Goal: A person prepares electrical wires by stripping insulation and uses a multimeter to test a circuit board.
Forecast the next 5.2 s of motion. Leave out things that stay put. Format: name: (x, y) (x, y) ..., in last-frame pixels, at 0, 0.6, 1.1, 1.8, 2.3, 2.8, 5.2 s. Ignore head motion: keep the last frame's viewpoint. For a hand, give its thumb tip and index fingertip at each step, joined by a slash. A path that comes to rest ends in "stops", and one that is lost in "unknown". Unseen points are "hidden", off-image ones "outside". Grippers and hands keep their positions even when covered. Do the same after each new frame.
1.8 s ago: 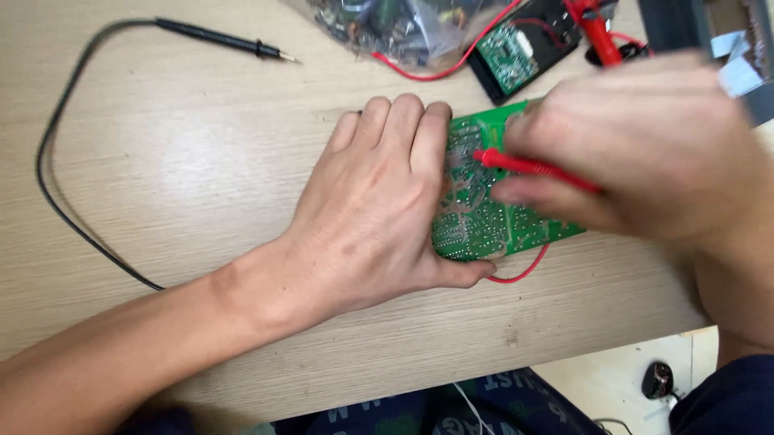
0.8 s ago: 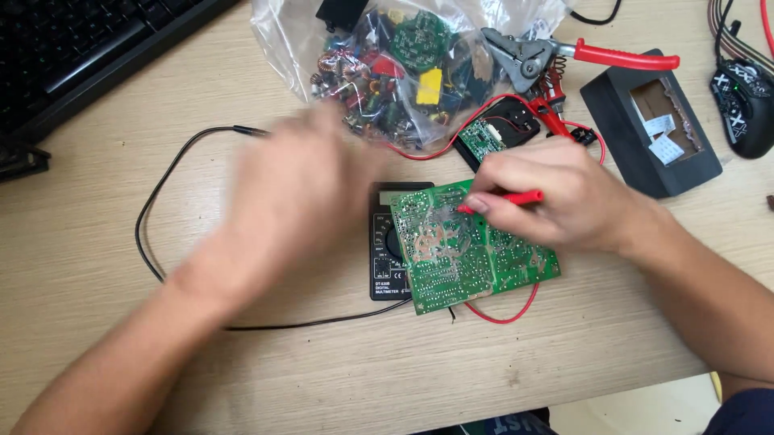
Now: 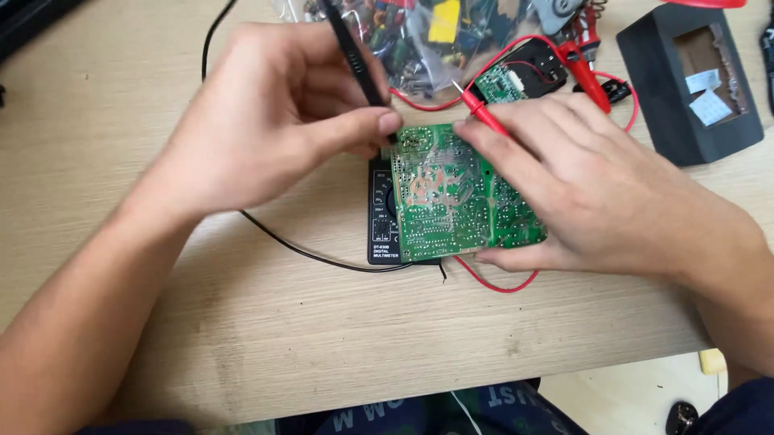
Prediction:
red multimeter probe: (493, 124) (502, 131) (555, 126) (495, 167) (502, 88) (501, 95) (419, 82)
black multimeter probe: (356, 60) (374, 67) outside stops
large green circuit board: (474, 190) (470, 189) (488, 189) (487, 188) (485, 189) (488, 187) (497, 184)
left hand: (396, 124)/(396, 97) (397, 110)/(398, 102) (491, 257)/(437, 144) (507, 270)/(448, 107) (501, 258)/(442, 124) (501, 259)/(452, 108) (462, 67)/(476, 77)
right hand: (479, 262)/(469, 130) (492, 272)/(465, 109) (532, 123)/(539, 118) (467, 172)/(490, 161) (487, 97)/(485, 104) (466, 114)/(482, 116) unknown

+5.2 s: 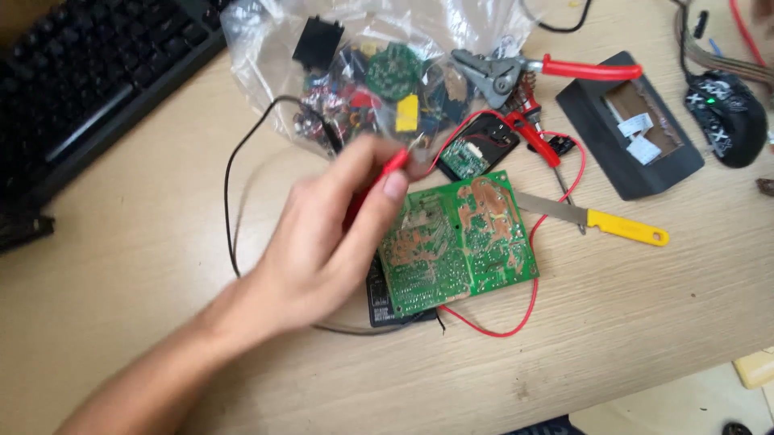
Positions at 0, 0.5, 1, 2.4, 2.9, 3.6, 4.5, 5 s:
red multimeter probe: (373, 191) (381, 216) (383, 216) (387, 225) (388, 225) (389, 225) stops
black patterned computer mouse: (726, 117) (740, 97) (759, 94) (771, 93) (765, 92) (758, 92) stops
left hand: (401, 181)/(417, 178) (406, 217)/(416, 210) (411, 218)/(416, 215) (414, 229)/(423, 218) (415, 229)/(421, 223) (418, 230)/(424, 218) stops

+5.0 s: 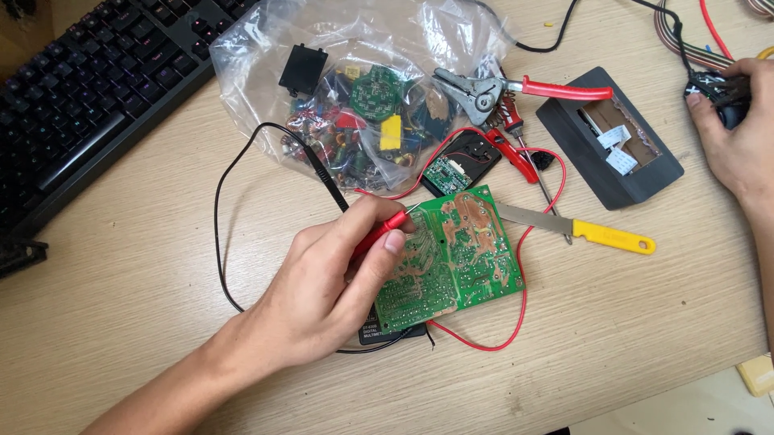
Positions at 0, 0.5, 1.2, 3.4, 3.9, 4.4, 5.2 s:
red multimeter probe: (375, 237) (378, 238) (379, 238) (365, 221) (362, 216) (371, 220) (371, 225)
black patterned computer mouse: (720, 95) (718, 96) (720, 94) (697, 122) stops
yellow-handled needle-nose pliers: hidden hidden hidden (722, 120) (506, 165) (637, 121) (756, 82)
left hand: (401, 242)/(406, 229) (402, 243)/(407, 233) (402, 242)/(410, 232) (382, 221)/(400, 218) (376, 216)/(397, 209) (382, 229)/(397, 224) (389, 230)/(402, 225)
right hand: (696, 96)/(726, 75) (694, 94)/(725, 69) (695, 95)/(726, 73) (698, 114)/(680, 95) (482, 159)/(479, 132) outside/(759, 60) (737, 66)/(738, 62)

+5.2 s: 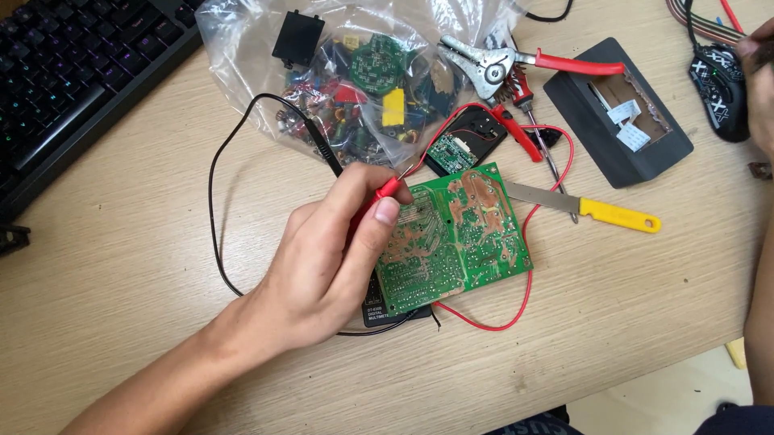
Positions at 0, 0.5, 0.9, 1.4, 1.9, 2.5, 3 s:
red multimeter probe: (371, 203) (373, 204) (376, 209) (379, 211) (379, 211) (378, 211) (369, 187)
yellow-handled needle-nose pliers: (759, 56) (737, 56) (746, 51) (755, 47) (755, 50) (750, 52) hidden
left hand: (391, 207)/(404, 203) (391, 209)/(405, 205) (394, 213)/(407, 206) (397, 216)/(412, 209) (396, 216)/(411, 211) (396, 215)/(411, 211) (386, 191)/(408, 188)
right hand: (741, 39)/(743, 35) (707, 56)/(729, 39) (709, 49)/(737, 32) (719, 41)/(738, 31) stops

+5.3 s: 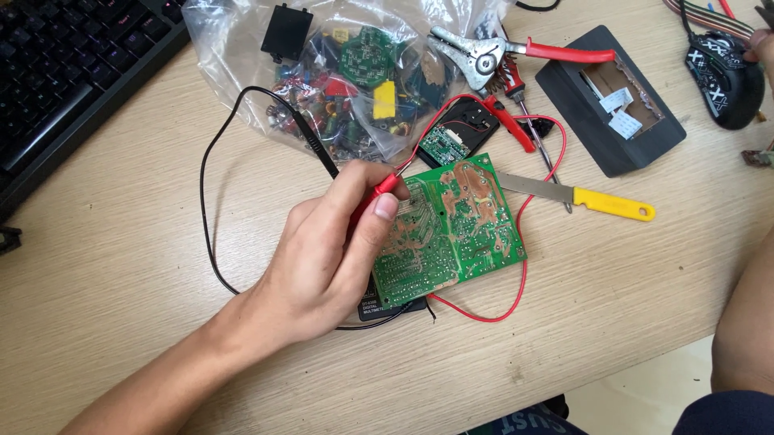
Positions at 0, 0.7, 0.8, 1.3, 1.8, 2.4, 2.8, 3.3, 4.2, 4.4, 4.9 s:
red multimeter probe: (371, 199) (373, 199) (372, 199) (369, 193) (368, 194) (353, 181) (353, 186) (363, 193) (374, 173) (376, 174) (390, 196)
yellow-handled needle-nose pliers: hidden hidden hidden (701, 40) (429, 154) (419, 149) (419, 154) (425, 169) (447, 142) (447, 143) (458, 173)
left hand: (390, 203)/(402, 199) (392, 204)/(404, 198) (393, 203)/(404, 199) (386, 192)/(399, 193) (385, 197)/(402, 186) (370, 185)/(384, 180) (376, 178)/(370, 196) (382, 193)/(385, 199) (398, 169)/(395, 180) (401, 173)/(398, 186) (410, 200)/(417, 196)

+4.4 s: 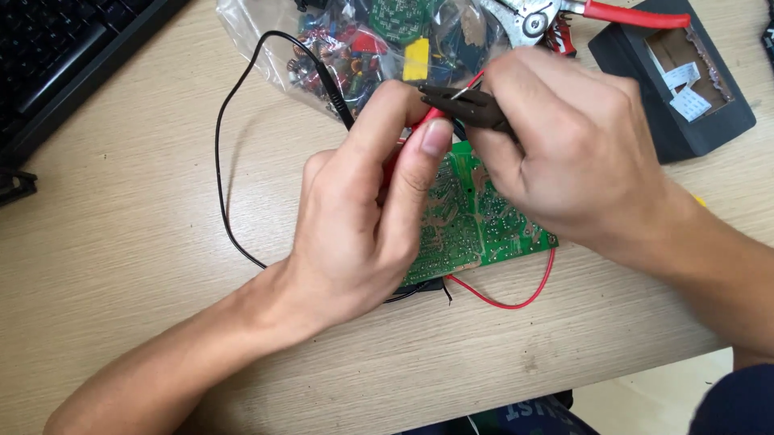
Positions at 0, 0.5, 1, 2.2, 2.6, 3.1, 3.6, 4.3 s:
red multimeter probe: (408, 139) (421, 166) (427, 175) (372, 157) (375, 172) (394, 192) (382, 169) (316, 168)
yellow-handled needle-nose pliers: (486, 111) (497, 145) (506, 155) (497, 133) (506, 145) (504, 155) (486, 152) (642, 235)
metal probe tip with red collar: hidden hidden hidden (455, 126) (464, 137) (460, 148) (440, 146) (379, 143)
left hand: (436, 139)/(431, 155) (444, 170)/(451, 167) (452, 181)/(457, 180) (441, 153)/(438, 148) (435, 176)/(446, 155) (431, 180)/(432, 147) (433, 162)/(422, 165) (369, 160)/(369, 160)
right hand: (474, 107)/(494, 107) (472, 148)/(491, 159) (471, 167)/(505, 180) (474, 135)/(488, 140) (469, 159)/(475, 166) (472, 161)/(517, 177) (462, 164)/(504, 174) (619, 253)/(632, 236)

